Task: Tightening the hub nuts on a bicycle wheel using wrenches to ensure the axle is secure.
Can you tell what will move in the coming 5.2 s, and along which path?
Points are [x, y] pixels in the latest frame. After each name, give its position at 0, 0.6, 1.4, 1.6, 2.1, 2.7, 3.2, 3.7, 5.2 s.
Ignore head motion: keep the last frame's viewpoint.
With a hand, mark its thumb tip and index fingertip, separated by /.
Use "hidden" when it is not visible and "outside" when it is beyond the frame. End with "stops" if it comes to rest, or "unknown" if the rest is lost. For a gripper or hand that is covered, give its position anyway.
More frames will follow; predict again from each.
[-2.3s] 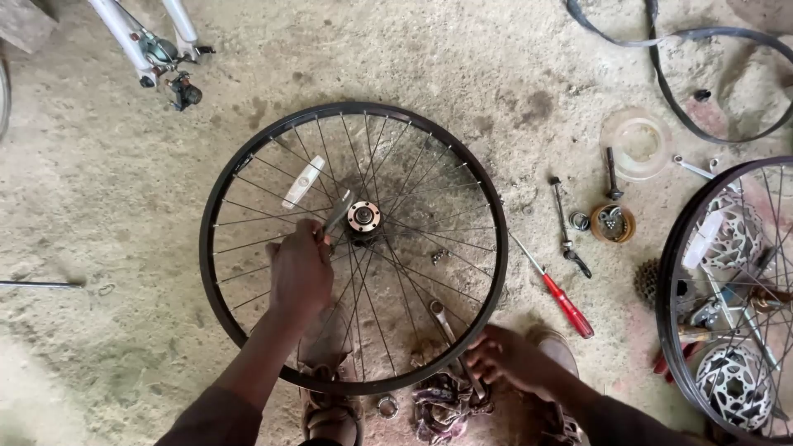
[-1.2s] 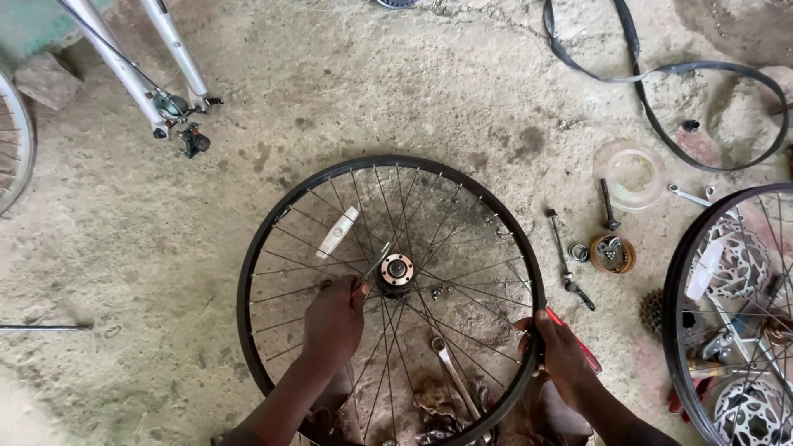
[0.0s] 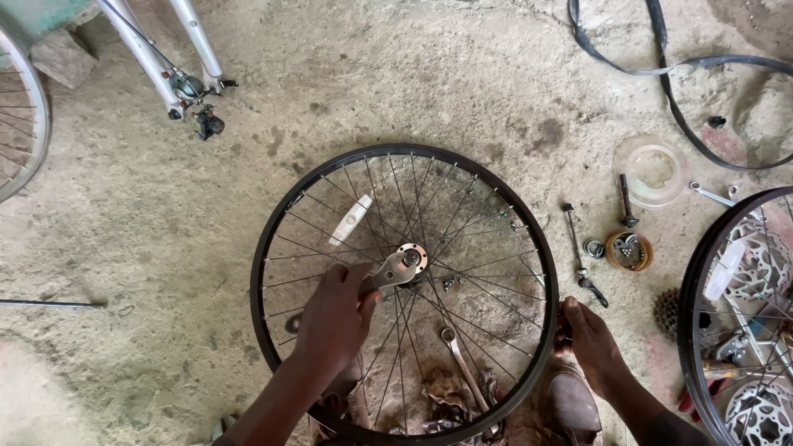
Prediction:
flat cone wrench with dark red handle: [356, 290] [410, 315] [395, 309] [391, 309] [359, 296] [351, 296] [335, 297] [331, 285] [399, 317]
silver offset ring spanner: [466, 369] [466, 369] [481, 365] [516, 351] [639, 370] [551, 232] [468, 235] [457, 219] [484, 274]
dirty patterned rag: [458, 400] [458, 400] [458, 400] [484, 396] [533, 388] [538, 359] stops
left hand: [373, 294]/[372, 268] [414, 316]/[399, 291] [411, 332]/[380, 307] [400, 325]/[383, 310] [368, 306]/[374, 276] [368, 309]/[364, 298] [358, 302]/[361, 286] [353, 293]/[356, 274] [407, 317]/[412, 337]
right hand: [571, 300]/[554, 325] [548, 332]/[520, 335] [491, 395]/[494, 395] [529, 369]/[524, 391] [629, 378]/[608, 377] [569, 216]/[543, 234] [421, 256]/[425, 245] [422, 247]/[421, 246] [435, 251]/[453, 251]

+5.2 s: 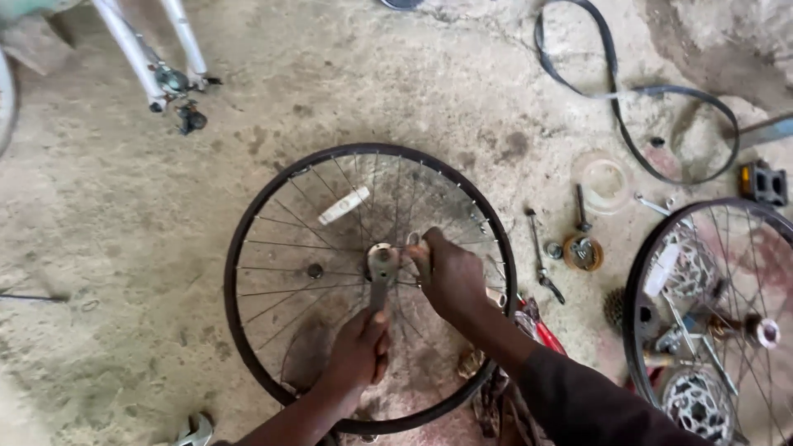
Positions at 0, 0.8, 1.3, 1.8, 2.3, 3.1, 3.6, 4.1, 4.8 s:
black bicycle wheel with white reflector: [370, 285] [370, 285] [373, 292] [379, 268] [390, 199] [360, 193] [359, 194] [358, 192] [316, 226]
flat cone wrench with dark red handle: [377, 307] [416, 351] [435, 318] [456, 278] [587, 328] [567, 286] stops
silver offset ring spanner: [455, 270] [452, 356] [456, 331] [481, 319] hidden hidden hidden hidden hidden
left hand: [383, 313]/[387, 331] [396, 381]/[400, 387] [251, 321]/[278, 329] [250, 260]/[250, 292] [335, 259]/[302, 306] [408, 308]/[363, 332] [354, 313]/[313, 345] [333, 305]/[289, 342] [241, 301]/[200, 340]
right hand: [410, 250]/[427, 251] [405, 359]/[412, 344] [410, 325]/[418, 315] [448, 307]/[453, 300] [569, 334]/[581, 342] [425, 226]/[431, 198] [422, 215]/[423, 196] [433, 211]/[429, 201] [496, 228]/[484, 228]

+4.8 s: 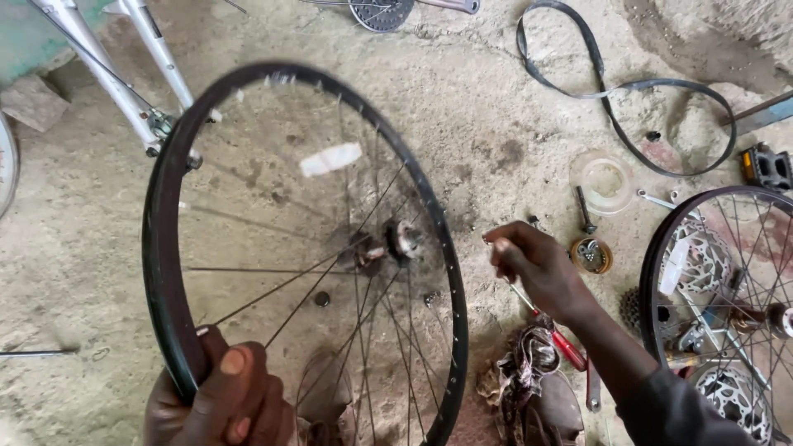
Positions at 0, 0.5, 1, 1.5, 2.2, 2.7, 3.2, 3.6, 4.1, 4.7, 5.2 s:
black bicycle wheel with white reflector: [316, 266] [328, 301] [336, 324] stops
flat cone wrench with dark red handle: [593, 378] [593, 378] [608, 348] [363, 327] [283, 356] [295, 358] [306, 365] [303, 362] [344, 360] [367, 335] [323, 356]
silver offset ring spanner: hidden hidden hidden [618, 364] [635, 369] [621, 368] [615, 369] [612, 360] [603, 342] [589, 338] [586, 342]
right hand: [500, 243]/[488, 244] [602, 336]/[598, 330] [575, 349]/[574, 359] [587, 349]/[599, 331] [612, 377]/[629, 353] [616, 384]/[614, 364] [616, 390]/[609, 376] [618, 374]/[611, 362] [610, 354]/[601, 350] [595, 349]/[591, 343] [591, 351]/[588, 347]

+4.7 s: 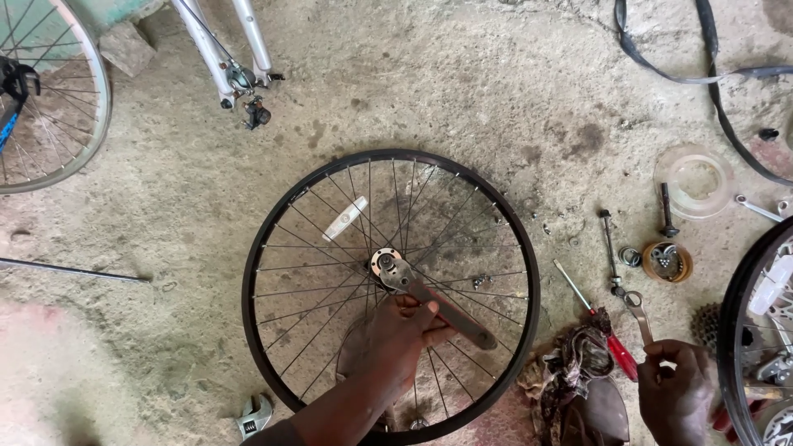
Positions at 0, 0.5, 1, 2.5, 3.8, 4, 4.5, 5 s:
flat cone wrench with dark red handle: [436, 305] [377, 320] [331, 271] [343, 276] [391, 320] stops
silver offset ring spanner: [649, 348] [646, 352] [644, 353] [627, 335] [416, 329] [428, 324] [443, 306] [449, 292]
left hand: [434, 305]/[431, 303] [374, 321]/[373, 317] [344, 278]/[342, 269] [365, 284]/[362, 270] [382, 311]/[405, 337] [374, 311]/[407, 321] [374, 306]/[403, 329] [391, 307]/[408, 335]
right hand: [654, 361]/[651, 354] [650, 363]/[647, 358] [641, 353]/[647, 349] [618, 336]/[625, 317] [402, 314]/[401, 332] [416, 306]/[418, 331] [421, 293]/[431, 317] [415, 285]/[432, 309]

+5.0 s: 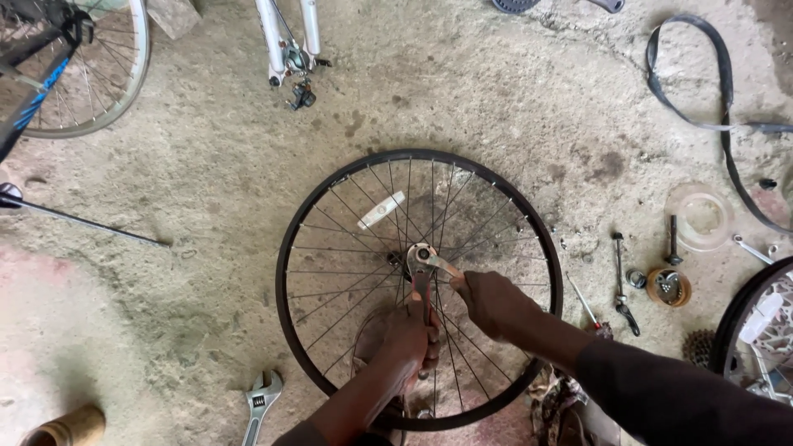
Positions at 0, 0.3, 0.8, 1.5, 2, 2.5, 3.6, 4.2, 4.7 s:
black bicycle wheel with white reflector: [419, 286] [419, 286] [419, 286] [422, 281] [413, 176] [424, 201] [450, 215] [483, 225] [526, 240]
flat cone wrench with dark red handle: [420, 310] [423, 311] [407, 300] [388, 271] [408, 256] [434, 236] hidden [450, 245] [437, 234]
silver offset ring spanner: [483, 290] [486, 284] [534, 242] [590, 293] [719, 266] [553, 247] [550, 298] [569, 286] [637, 288]
left hand: [420, 299]/[437, 326] [419, 295]/[438, 327] [424, 306]/[410, 312] [413, 282]/[395, 257] [435, 199]/[439, 201] [453, 240]/[454, 228] [420, 333]/[417, 319] [476, 260]/[474, 239] [457, 249]/[443, 176]
right hand: [452, 279]/[464, 304] [456, 279]/[468, 299] [509, 233]/[513, 257] [615, 290]/[586, 288] [731, 254]/[696, 257] [553, 241]/[539, 250] [557, 242]/[533, 263] [610, 243]/[578, 255] [705, 239]/[686, 234]

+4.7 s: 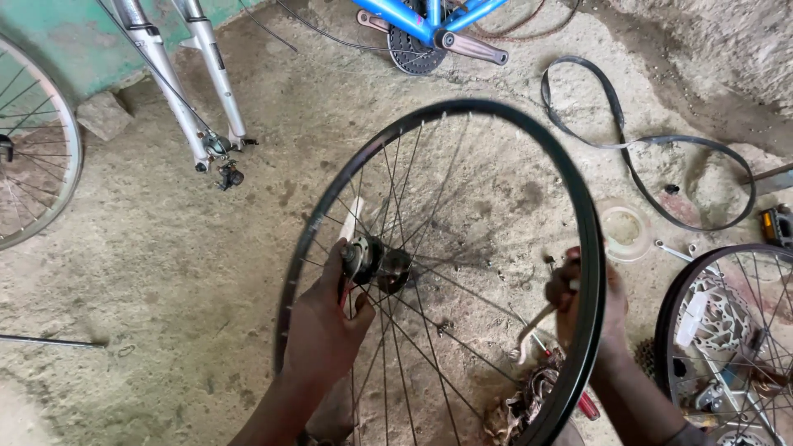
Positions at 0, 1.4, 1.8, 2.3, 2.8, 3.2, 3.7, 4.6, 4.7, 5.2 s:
black bicycle wheel with white reflector: [436, 285] [364, 333] stops
flat cone wrench with dark red handle: [343, 295] [342, 346] [343, 348] [344, 347] [343, 348] [346, 349] [362, 356] [377, 358] stops
silver offset ring spanner: [545, 315] [442, 296] [424, 268] [420, 321] [429, 278] [437, 293] [439, 313] [436, 292] stops
left hand: [366, 306]/[340, 239] [352, 346]/[349, 311] [354, 347]/[352, 310] [354, 347]/[352, 311] [353, 347]/[352, 311] [355, 347]/[351, 312] [365, 353]/[374, 351] [379, 347]/[397, 347] [378, 347]/[396, 345] [375, 346]/[390, 361]
right hand: [591, 259]/[574, 256] [394, 307]/[405, 300] [402, 294]/[382, 290] [382, 310]/[395, 313] [398, 302]/[390, 298] [392, 308]/[396, 296] [379, 314]/[395, 303] [382, 309]/[394, 298] stops

